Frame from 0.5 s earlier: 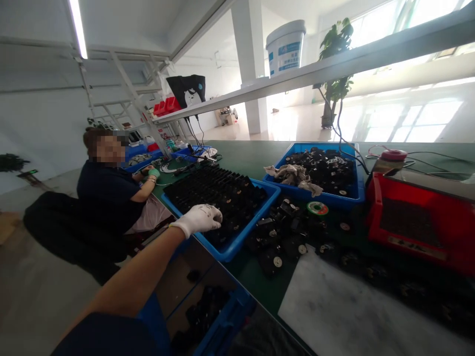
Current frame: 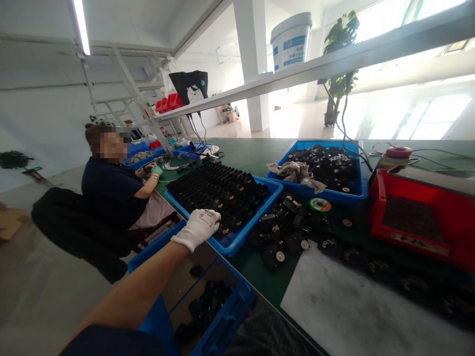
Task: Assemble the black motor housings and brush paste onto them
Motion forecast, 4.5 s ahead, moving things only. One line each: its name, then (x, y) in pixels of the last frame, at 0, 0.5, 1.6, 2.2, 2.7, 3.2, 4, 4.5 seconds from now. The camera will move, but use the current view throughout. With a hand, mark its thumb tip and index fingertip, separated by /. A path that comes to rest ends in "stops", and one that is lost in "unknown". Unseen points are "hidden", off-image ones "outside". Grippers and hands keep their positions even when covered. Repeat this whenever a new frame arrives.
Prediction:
black motor housing: (215, 223) (360, 328) (374, 317) (381, 314) (391, 341) outside (380, 325) (376, 321)
left hand: (221, 227)/(218, 221) (334, 292)/(343, 306) (338, 314)/(348, 281) (361, 331)/(341, 267) outside/(355, 279) outside/(381, 294) (347, 330)/(344, 274) (355, 336)/(344, 272)

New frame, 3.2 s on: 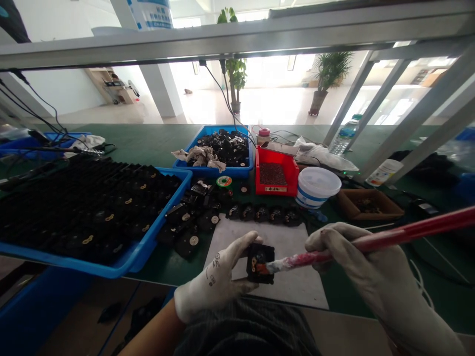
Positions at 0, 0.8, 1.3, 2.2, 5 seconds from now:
red-handled paste brush: (367, 243) (352, 161) (350, 181) (345, 258) hidden
black motor housing: (260, 264) (253, 253) (250, 252) (253, 259) (293, 237)
left hand: (253, 285)/(253, 232) (247, 266)/(242, 229) (250, 267)/(241, 227) (250, 281)/(245, 235) (184, 238)/(208, 237)
right hand: (323, 227)/(316, 249) (328, 161)/(328, 167) unknown

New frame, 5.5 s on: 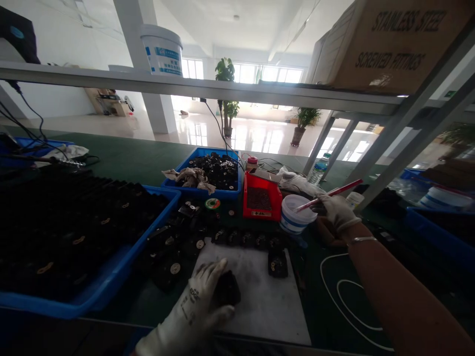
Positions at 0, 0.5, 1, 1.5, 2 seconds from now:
red-handled paste brush: (330, 195) (341, 214) (312, 290) (311, 313) (313, 257)
black motor housing: (226, 290) (226, 278) (231, 273) (233, 285) (240, 304)
left hand: (221, 302)/(228, 262) (221, 294)/(217, 254) (228, 290)/(220, 249) (229, 309)/(224, 252) (233, 337)/(240, 268)
right hand: (311, 190)/(311, 194) (334, 201)/(330, 211) (288, 271)/(287, 276) (281, 307)/(283, 319) (269, 260)/(277, 279)

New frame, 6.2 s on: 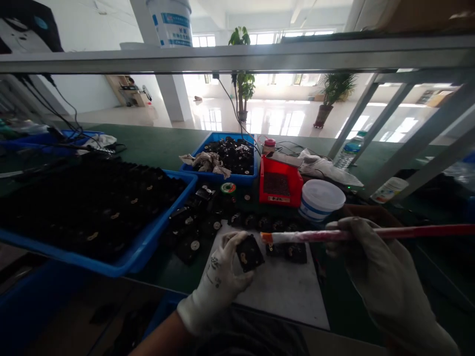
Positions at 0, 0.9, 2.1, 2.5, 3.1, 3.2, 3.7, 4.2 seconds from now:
red-handled paste brush: hidden (352, 304) (369, 185) (399, 216) (337, 304) (338, 300) (341, 307) (347, 240)
black motor housing: (249, 253) (251, 270) (250, 261) (248, 253) (249, 257) (249, 259) (249, 261) (258, 276)
left hand: (251, 268)/(246, 233) (247, 291)/(249, 237) (246, 273)/(243, 235) (250, 269)/(238, 229) (250, 278)/(240, 228) (249, 282)/(241, 228) (247, 286)/(243, 227) (250, 296)/(264, 244)

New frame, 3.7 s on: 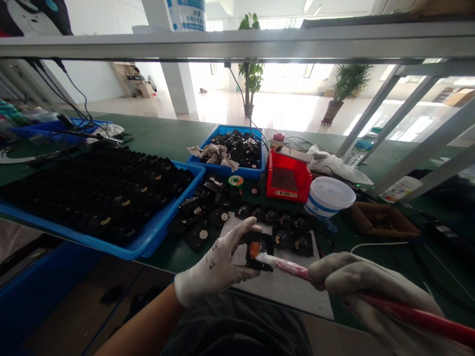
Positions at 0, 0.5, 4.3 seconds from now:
red-handled paste brush: (360, 297) (368, 232) hidden
black motor housing: (259, 251) (268, 266) (265, 234)
left hand: (256, 275)/(253, 218) (259, 284)/(275, 236) (245, 261)/(237, 227)
right hand: (352, 297)/(332, 296) (308, 251)/(301, 255) unknown

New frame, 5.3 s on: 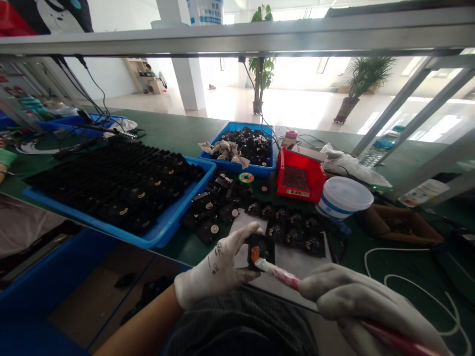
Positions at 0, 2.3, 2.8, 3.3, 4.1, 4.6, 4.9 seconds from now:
red-handled paste brush: hidden hidden hidden (420, 183) (401, 194) (387, 228) (369, 274)
black motor housing: (260, 252) (259, 226) stops
black motor housing: hidden hidden hidden (211, 200) (251, 257) (254, 244) (257, 245)
left hand: (257, 273)/(257, 224) (176, 181)/(173, 176) (202, 176)/(199, 168) (211, 206)/(220, 176) (256, 266)/(245, 231) (255, 253)/(244, 219) (257, 253)/(248, 216)

